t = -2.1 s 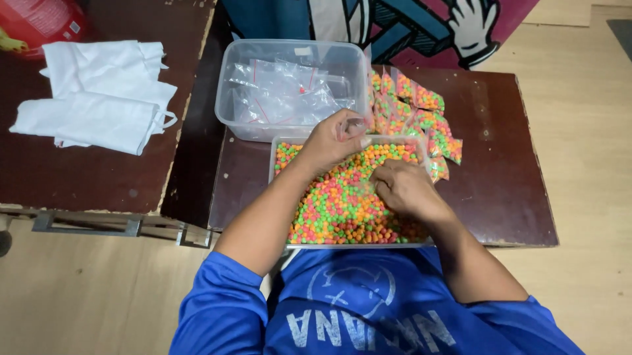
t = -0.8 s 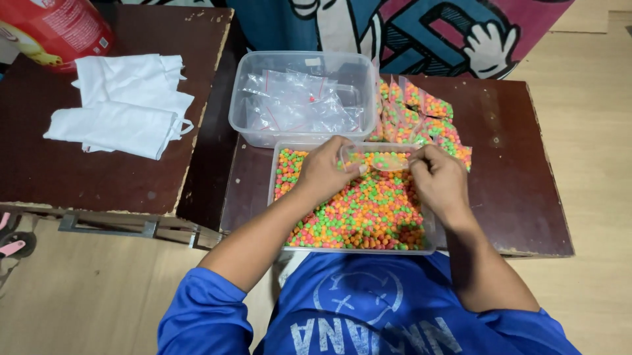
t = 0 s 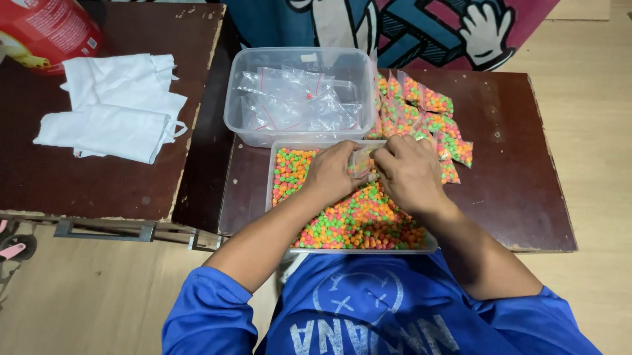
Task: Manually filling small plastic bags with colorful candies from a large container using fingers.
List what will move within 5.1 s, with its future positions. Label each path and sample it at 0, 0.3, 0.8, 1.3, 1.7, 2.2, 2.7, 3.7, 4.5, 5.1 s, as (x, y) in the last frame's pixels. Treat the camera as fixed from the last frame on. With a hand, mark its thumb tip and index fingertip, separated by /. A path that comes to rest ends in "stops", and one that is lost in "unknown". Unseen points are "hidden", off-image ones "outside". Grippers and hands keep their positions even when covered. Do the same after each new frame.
small clear zip bag: (359, 166) (352, 158) (352, 157) (350, 157) (352, 159) (350, 159) (339, 155) (337, 148) stops
clear plastic scoop: (366, 158) (388, 158) (370, 188) (388, 163) (369, 151) (369, 144) (362, 197) (367, 177) (363, 190) (366, 185)
left hand: (371, 175)/(360, 150) (367, 171)/(353, 147) (365, 167)/(352, 146) (365, 169)/(351, 144) (365, 175)/(352, 146) (368, 174)/(353, 145) (353, 151)/(349, 134) (351, 160)/(337, 138) stops
right hand: (379, 161)/(382, 163) (416, 157)/(416, 154) (382, 188)/(386, 188) (414, 160)/(411, 159) (393, 143)/(398, 143) (391, 139)/(392, 140) (376, 190)/(381, 189) (386, 167)/(382, 167) (382, 182)/(382, 179) (376, 178)/(378, 179)

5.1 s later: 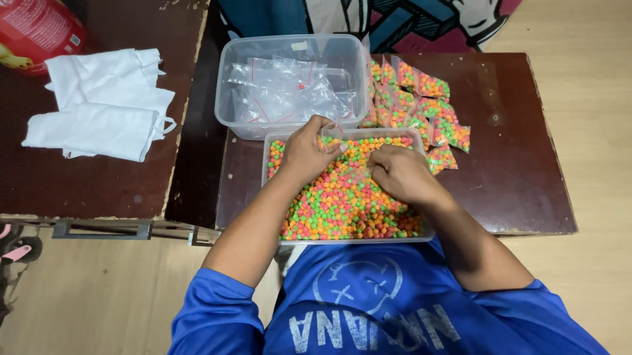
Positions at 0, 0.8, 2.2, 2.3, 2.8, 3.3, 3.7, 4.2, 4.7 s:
clear plastic scoop: (361, 175) (361, 140) (365, 171) (360, 172) (368, 144) (357, 133) (356, 171) (361, 170) (367, 143)
right hand: (372, 168)/(374, 169) (381, 134)/(387, 134) (371, 167)/(374, 167) (374, 165)/(378, 164) (391, 137)/(392, 137) (379, 128)/(376, 126) (366, 167)/(368, 166) (378, 159)/(380, 160) (391, 133)/(391, 131)

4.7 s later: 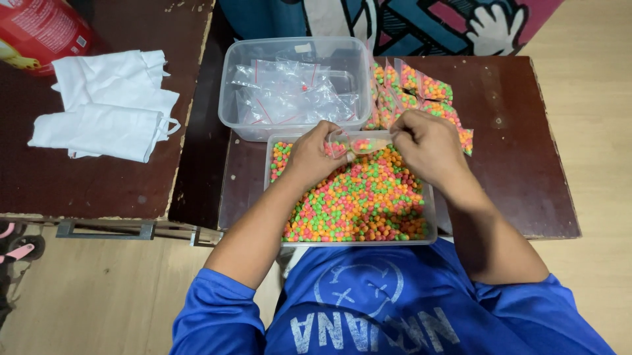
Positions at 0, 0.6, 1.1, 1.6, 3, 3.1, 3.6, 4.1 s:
clear plastic scoop: (369, 145) (369, 133) (366, 186) (372, 152) (366, 187) (366, 187) (369, 175) (353, 148)
right hand: (394, 135)/(393, 132) (394, 133)/(395, 131) (381, 177)/(386, 176) (396, 150)/(394, 148) (381, 178)/(384, 178) (382, 178)/(386, 178) (393, 166)/(387, 166) (365, 145)/(369, 146)

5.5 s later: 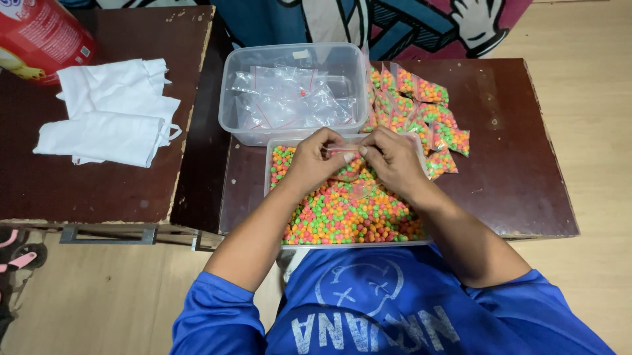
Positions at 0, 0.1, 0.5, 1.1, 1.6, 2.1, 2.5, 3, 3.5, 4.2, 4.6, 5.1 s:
small clear zip bag: (346, 162) (348, 163) (347, 162) (349, 162) (351, 164) (350, 164) (362, 142) (488, 112) (463, 120) stops
small clear zip bag: hidden hidden hidden hidden hidden hidden hidden hidden hidden hidden (313, 85) (346, 115)
left hand: (351, 161)/(345, 150) (346, 152)/(340, 149) (340, 148)/(337, 145) (340, 147)/(336, 148) (349, 152)/(343, 149) (347, 150)/(341, 151) (342, 145)/(332, 126) (340, 146)/(335, 134) (335, 140)/(327, 130) (315, 88)/(316, 75) (308, 83)/(310, 79) (328, 119)/(322, 113)
right hand: (361, 147)/(361, 148) (362, 147)/(361, 148) (360, 149)/(363, 149) (362, 147)/(365, 150) (356, 150)/(359, 150) (356, 152)/(358, 152) (385, 131)/(389, 135) (499, 115)/(503, 121) (484, 116)/(479, 111) (371, 174)/(380, 174) (371, 175)/(379, 174) (365, 122)/(377, 93)

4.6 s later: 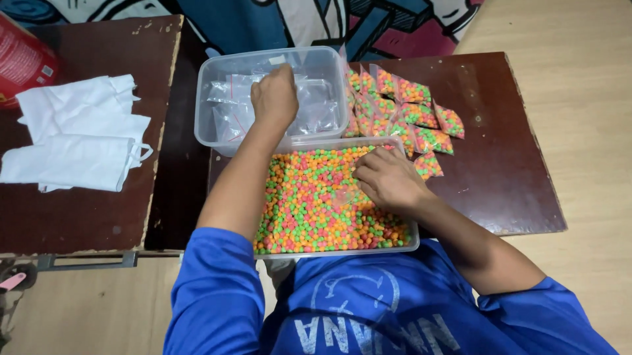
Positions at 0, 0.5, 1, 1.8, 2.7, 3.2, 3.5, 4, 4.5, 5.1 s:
small clear zip bag: (292, 91) (326, 122) (334, 151) (336, 159) (327, 154) (332, 160) (331, 151) (330, 155) (325, 151) (310, 141)
left hand: (288, 89)/(289, 85) (307, 127)/(300, 121) (331, 146)/(331, 147) (335, 154)/(333, 148) (324, 151)/(317, 154) (334, 157)/(338, 141) (326, 155)/(327, 145) (333, 167)/(339, 135) (330, 171)/(320, 145) (333, 153)/(316, 127)
right hand: (355, 181)/(363, 179) (345, 129)/(356, 98) (338, 145)/(338, 138) (337, 147)/(335, 146) (335, 151)/(336, 153) (335, 158)/(329, 158) (333, 153)/(328, 151) (326, 177)/(323, 166) (326, 174)/(326, 166) (360, 185)/(357, 184)

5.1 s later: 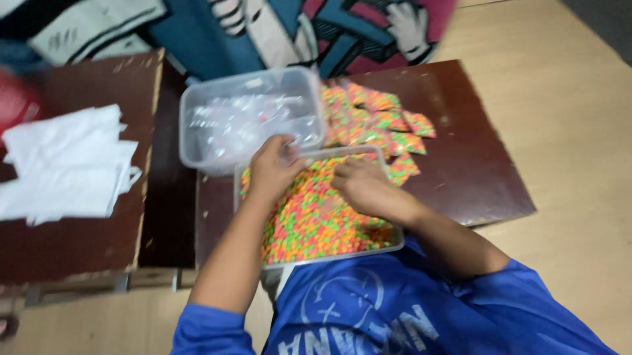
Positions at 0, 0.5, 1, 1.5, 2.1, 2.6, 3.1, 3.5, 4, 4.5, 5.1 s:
small clear zip bag: (289, 153) (285, 151) (285, 151) (286, 152) (291, 154) (305, 164) (295, 155) (294, 155) (306, 163) (297, 155) (296, 160)
clear plastic scoop: (327, 197) (324, 193) (349, 227) (330, 182) (317, 200) (322, 159) (324, 157) (321, 199) (329, 160) (324, 157) (320, 195)
left hand: (311, 162)/(293, 140) (306, 162)/(287, 139) (305, 159)/(288, 138) (304, 160)/(289, 138) (307, 165)/(293, 141) (316, 178)/(305, 151) (310, 169)/(296, 143) (311, 166)/(296, 143) (314, 175)/(304, 153) (309, 165)/(297, 145) (307, 171)/(296, 151)
right hand: (340, 190)/(337, 190) (338, 196)/(349, 192) (366, 214)/(372, 211) (342, 180)/(351, 180) (330, 196)/(326, 192) (342, 159)/(340, 151) (349, 159)/(346, 155) (329, 198)/(331, 198) (350, 150)/(350, 149) (351, 156)/(348, 152) (334, 182)/(333, 181)

